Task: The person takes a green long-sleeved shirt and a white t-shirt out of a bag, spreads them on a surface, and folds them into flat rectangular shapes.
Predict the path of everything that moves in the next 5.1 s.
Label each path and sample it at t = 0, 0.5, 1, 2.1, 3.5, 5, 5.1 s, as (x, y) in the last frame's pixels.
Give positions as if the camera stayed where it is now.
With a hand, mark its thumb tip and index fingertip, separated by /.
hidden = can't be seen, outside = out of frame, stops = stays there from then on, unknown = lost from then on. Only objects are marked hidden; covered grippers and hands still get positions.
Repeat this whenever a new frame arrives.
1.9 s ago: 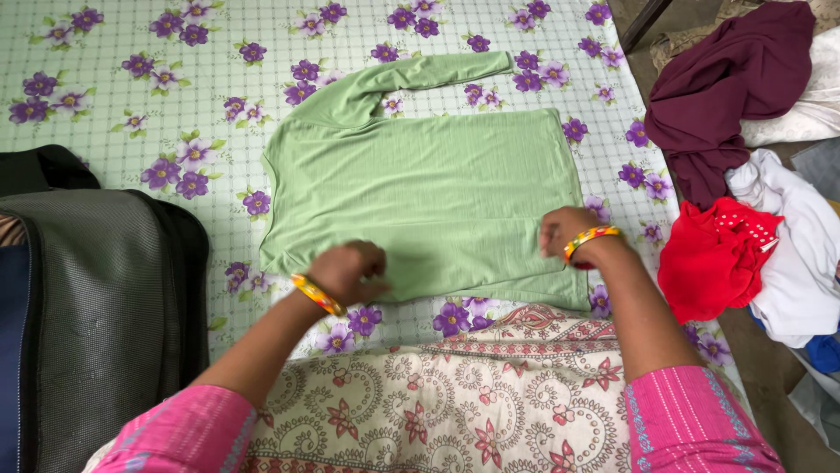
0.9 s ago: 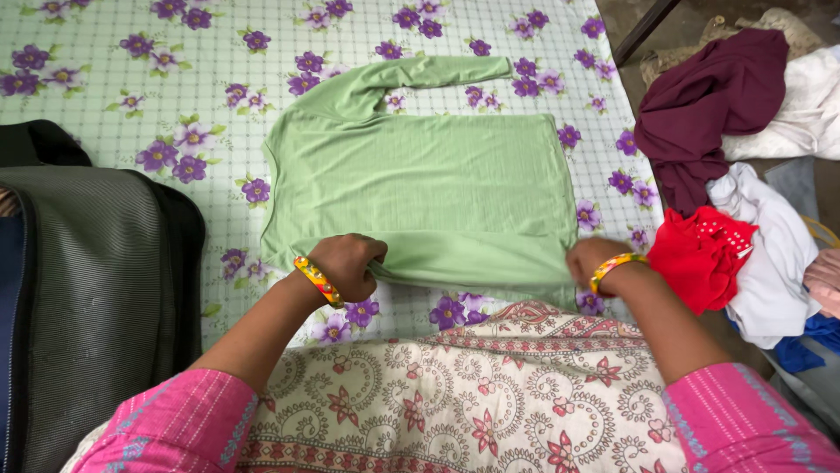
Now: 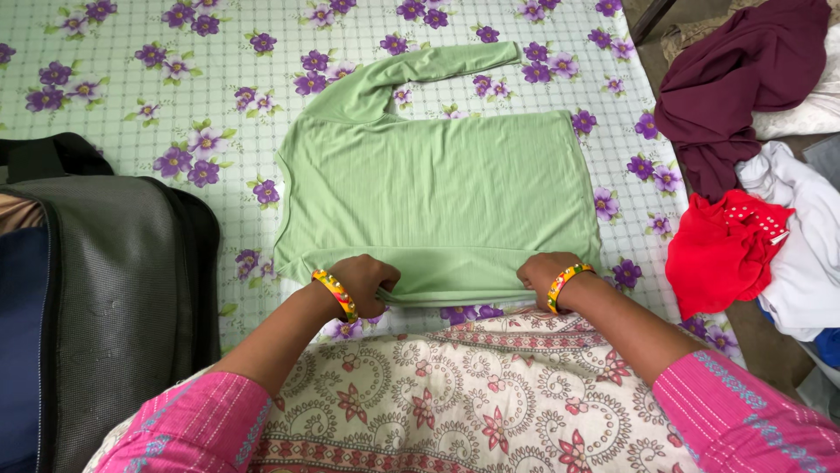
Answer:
left hand: (377, 304)/(380, 292) (361, 239)/(362, 233) (362, 251)/(358, 220) (369, 249)/(370, 228) (438, 325)/(445, 258) (395, 198)/(356, 146) (394, 199)/(355, 147)
right hand: (544, 297)/(536, 288) (546, 252)/(540, 239) (573, 256)/(567, 226) (578, 247)/(580, 233) (469, 336)/(442, 252) (463, 49)/(483, 31) (442, 24)/(456, 13)

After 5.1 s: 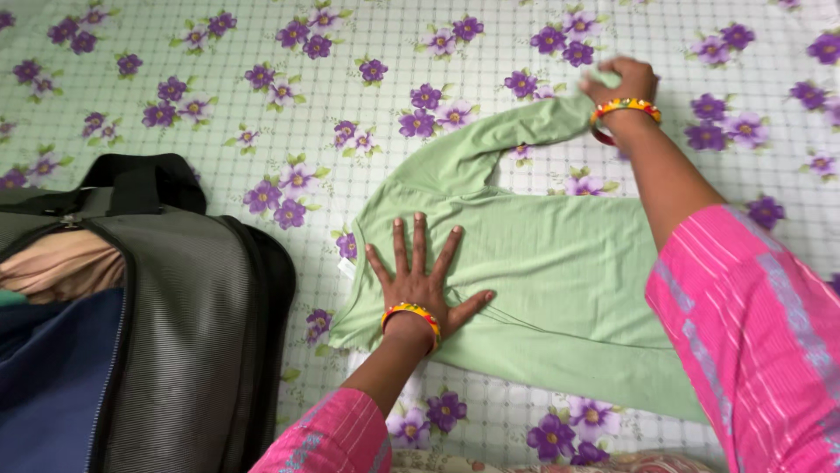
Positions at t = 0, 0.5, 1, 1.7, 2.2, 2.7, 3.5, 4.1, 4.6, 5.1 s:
green long-sleeved shirt: (535, 279) (519, 323) (525, 287) (546, 306) (538, 295) (536, 286) (543, 278) (542, 327) (538, 361) (553, 346)
left hand: (493, 299)/(456, 227) (480, 309)/(431, 253) (481, 302)/(430, 247) (418, 257)/(426, 257) (465, 236)/(477, 221) (472, 197)/(465, 185) (468, 186)/(471, 167) (448, 283)/(464, 277) (381, 272)/(415, 239) (405, 273)/(384, 231)
right hand: (582, 79)/(602, 65) (765, 320)/(717, 312) (694, 304)/(681, 290) (679, 289)/(685, 283) (671, 290)/(637, 263) (685, 277)/(676, 274) (692, 210)/(694, 175) (704, 325)/(688, 303) (723, 363)/(707, 345) (556, 380)/(624, 290)

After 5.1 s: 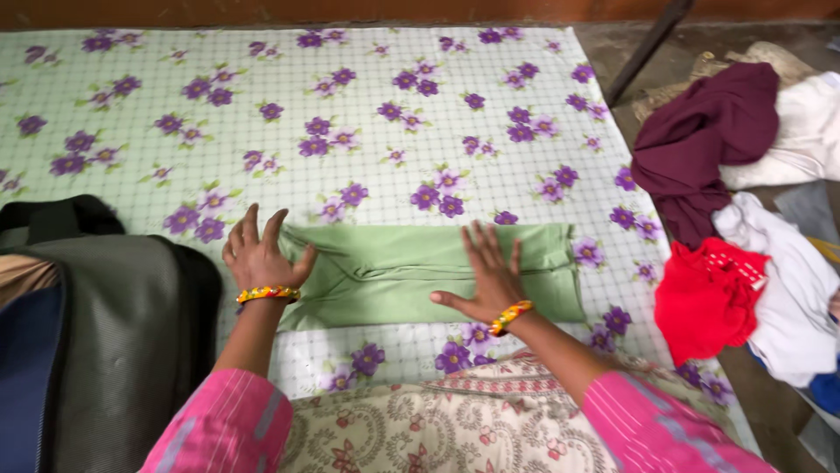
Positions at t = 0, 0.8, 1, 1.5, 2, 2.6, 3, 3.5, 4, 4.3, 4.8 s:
green long-sleeved shirt: (428, 275) (429, 276) (421, 273) (424, 271) (424, 271) (424, 271) (424, 269) (360, 276) (357, 273) (377, 273) (385, 277)
left hand: (310, 248)/(287, 217) (457, 263)/(435, 214) (437, 275)/(411, 226) (418, 277)/(385, 226) (340, 250)/(298, 232) (415, 276)/(392, 234) (390, 281)/(371, 249) (269, 229)/(301, 243) (323, 269)/(293, 257) (338, 270)/(312, 246) (325, 276)/(310, 246)
right hand: (434, 298)/(466, 224) (545, 230)/(551, 231) (555, 231)/(562, 232) (405, 288)/(431, 225) (412, 277)/(443, 224) (510, 254)/(539, 227) (538, 255)/(581, 257) (409, 213)/(423, 190) (418, 268)/(437, 258) (445, 264)/(456, 257) (442, 282)/(466, 247)

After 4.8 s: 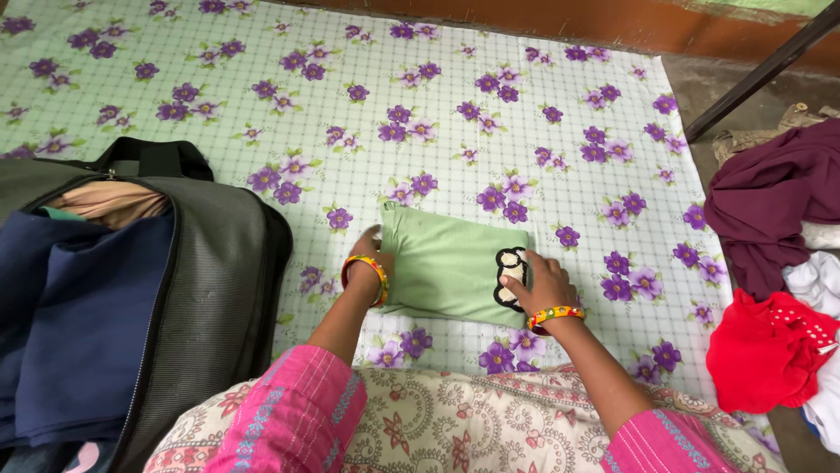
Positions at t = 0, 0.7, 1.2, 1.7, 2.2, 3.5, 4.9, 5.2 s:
green long-sleeved shirt: (453, 265) (468, 262) (425, 257) (437, 284) (403, 313) outside hidden hidden
gray duffel bag: (129, 305) (129, 305) (129, 305) (129, 305) (129, 305) outside (392, 221) (392, 221)
left hand: (392, 252)/(382, 220) (455, 244)/(450, 239) (413, 254)/(391, 237) (448, 255)/(444, 254) outside outside unknown
right hand: (503, 283)/(531, 254) (507, 258)/(520, 238) (463, 274)/(472, 255) (478, 255)/(461, 251) (423, 287)/(412, 265) outside (302, 360)/(288, 334) (787, 308)/(827, 291)

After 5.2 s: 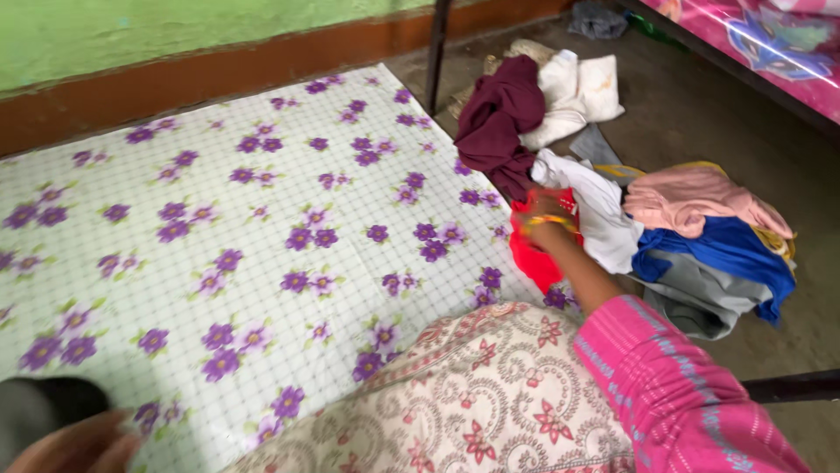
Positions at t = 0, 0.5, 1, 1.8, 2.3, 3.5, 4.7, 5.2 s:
white t-shirt: (597, 210) (579, 148) (295, 318) (262, 281) (267, 272) (261, 282) (329, 281) (346, 278)
left hand: (174, 419)/(155, 396) (293, 334)/(290, 329) (215, 315)/(243, 301) (155, 312)/(152, 299) (199, 305)/(152, 278) (283, 336)/(263, 299) (209, 329)/(213, 323) (154, 349)/(138, 337)
right hand: (520, 218)/(531, 195) (605, 126)/(621, 120) (304, 346)/(280, 292) (350, 238)/(344, 218) (353, 216)/(349, 205) (320, 276)/(313, 273) (488, 113)/(476, 116) (473, 120)/(470, 127)

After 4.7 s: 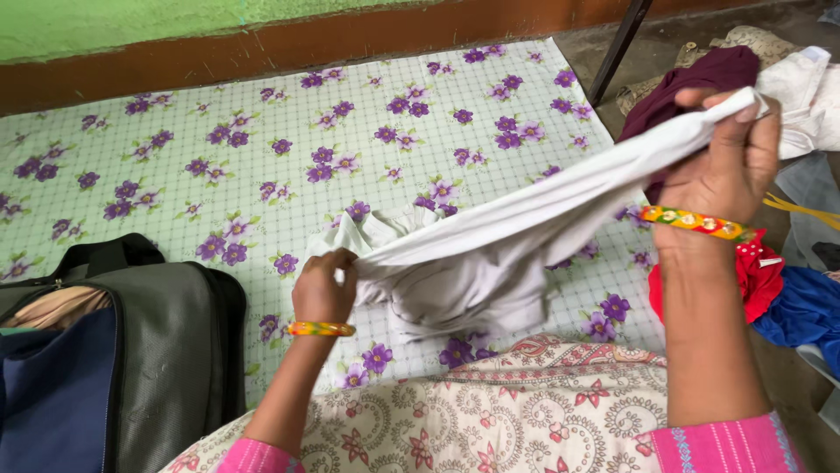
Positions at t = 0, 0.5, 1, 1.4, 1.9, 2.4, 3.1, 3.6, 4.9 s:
white t-shirt: (472, 263) (480, 262) (482, 114) (425, 255) (415, 249) (397, 296) (404, 214) (416, 205) (390, 34)
left hand: (347, 269)/(352, 264) (302, 270)/(293, 256) unknown
right hand: (726, 117)/(704, 118) (688, 123)/(680, 131) outside (598, 226)/(611, 223) (607, 281)/(605, 259) (706, 226)/(687, 205) (539, 279)/(578, 282) (611, 213)/(611, 218) unknown

